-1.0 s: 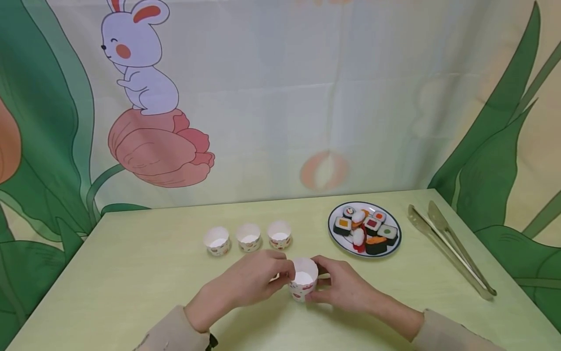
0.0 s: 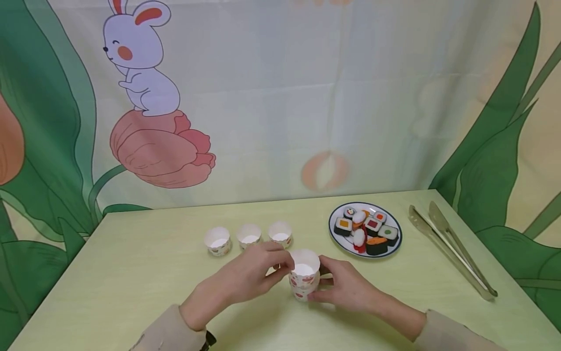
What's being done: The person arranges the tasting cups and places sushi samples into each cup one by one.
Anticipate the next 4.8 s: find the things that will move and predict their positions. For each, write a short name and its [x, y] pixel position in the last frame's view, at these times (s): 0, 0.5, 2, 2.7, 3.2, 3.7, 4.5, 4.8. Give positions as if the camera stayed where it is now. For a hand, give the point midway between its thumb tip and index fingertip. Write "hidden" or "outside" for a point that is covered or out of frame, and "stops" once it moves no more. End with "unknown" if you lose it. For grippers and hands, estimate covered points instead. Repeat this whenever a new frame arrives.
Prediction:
white patterned paper cup: [304, 267] [304, 262] [301, 237] [306, 233] [306, 230] [309, 230] stops
left hand: [284, 261] [284, 256] [283, 235] [289, 230] stops

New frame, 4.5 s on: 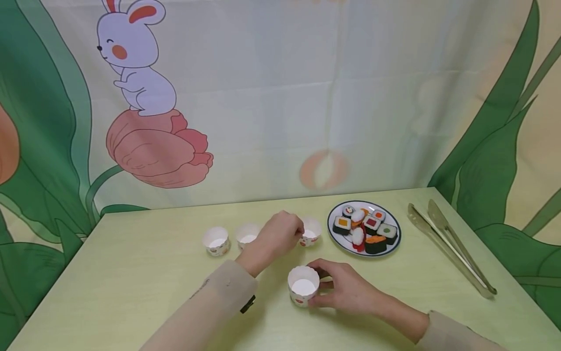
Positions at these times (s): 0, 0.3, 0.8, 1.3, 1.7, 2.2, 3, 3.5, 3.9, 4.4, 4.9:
left hand: [292, 228] [289, 229] [291, 226] [291, 224] [288, 228] [287, 239] [286, 256] [286, 266] [282, 271] [281, 277] [279, 279]

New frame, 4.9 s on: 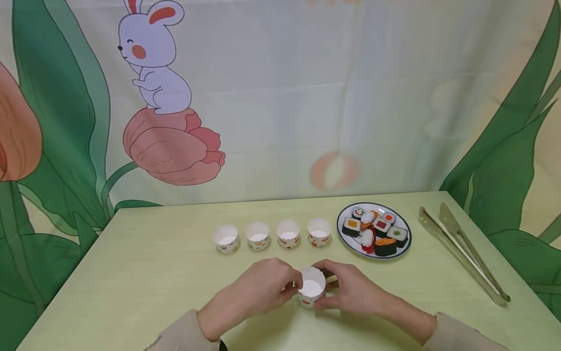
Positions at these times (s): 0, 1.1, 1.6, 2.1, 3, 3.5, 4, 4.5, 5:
white patterned paper cup: [311, 285] [312, 281] [311, 278] [311, 275] [299, 267] [285, 265] [267, 265] [249, 268] [235, 268]
left hand: [288, 277] [288, 276] [289, 272] [291, 269] [282, 261] [270, 259] [254, 260] [239, 263] [228, 264]

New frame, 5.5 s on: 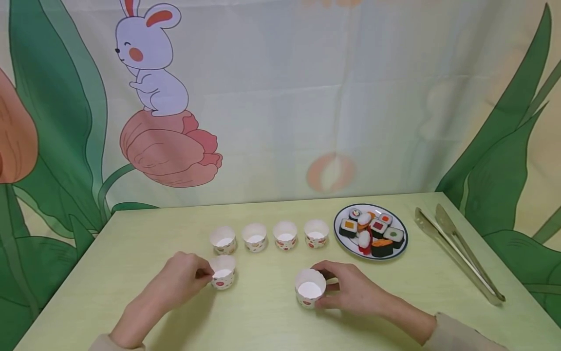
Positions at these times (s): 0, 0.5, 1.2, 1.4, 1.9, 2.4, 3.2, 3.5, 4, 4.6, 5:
left hand: [216, 267] [212, 267] [210, 265] [211, 263] [217, 263] [232, 267] [255, 277] [266, 277] [281, 280] [285, 285] [285, 288]

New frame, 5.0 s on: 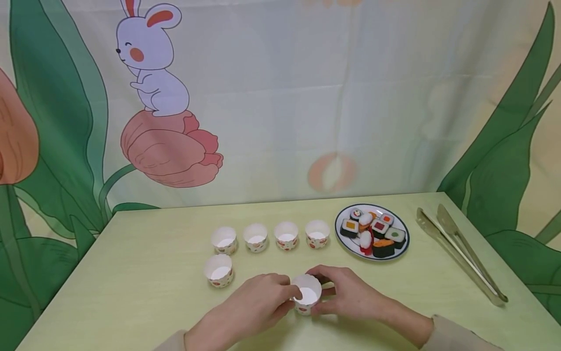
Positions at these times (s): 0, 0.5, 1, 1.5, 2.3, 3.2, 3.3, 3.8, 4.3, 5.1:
white patterned paper cup: [306, 292] [306, 292] [306, 292] [306, 290] [306, 287] [300, 282] [300, 281] [292, 276] [281, 269] [268, 268]
left hand: [287, 288] [285, 290] [286, 290] [286, 289] [287, 285] [283, 279] [283, 278] [276, 274] [267, 270] [255, 268]

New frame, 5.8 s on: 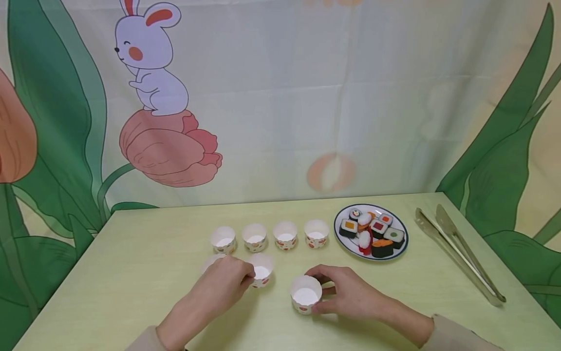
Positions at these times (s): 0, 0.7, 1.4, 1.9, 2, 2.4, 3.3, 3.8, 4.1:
left hand: [245, 270] [245, 268] [245, 266] [247, 264] [249, 263] [257, 269] [277, 282] [284, 285] [285, 287]

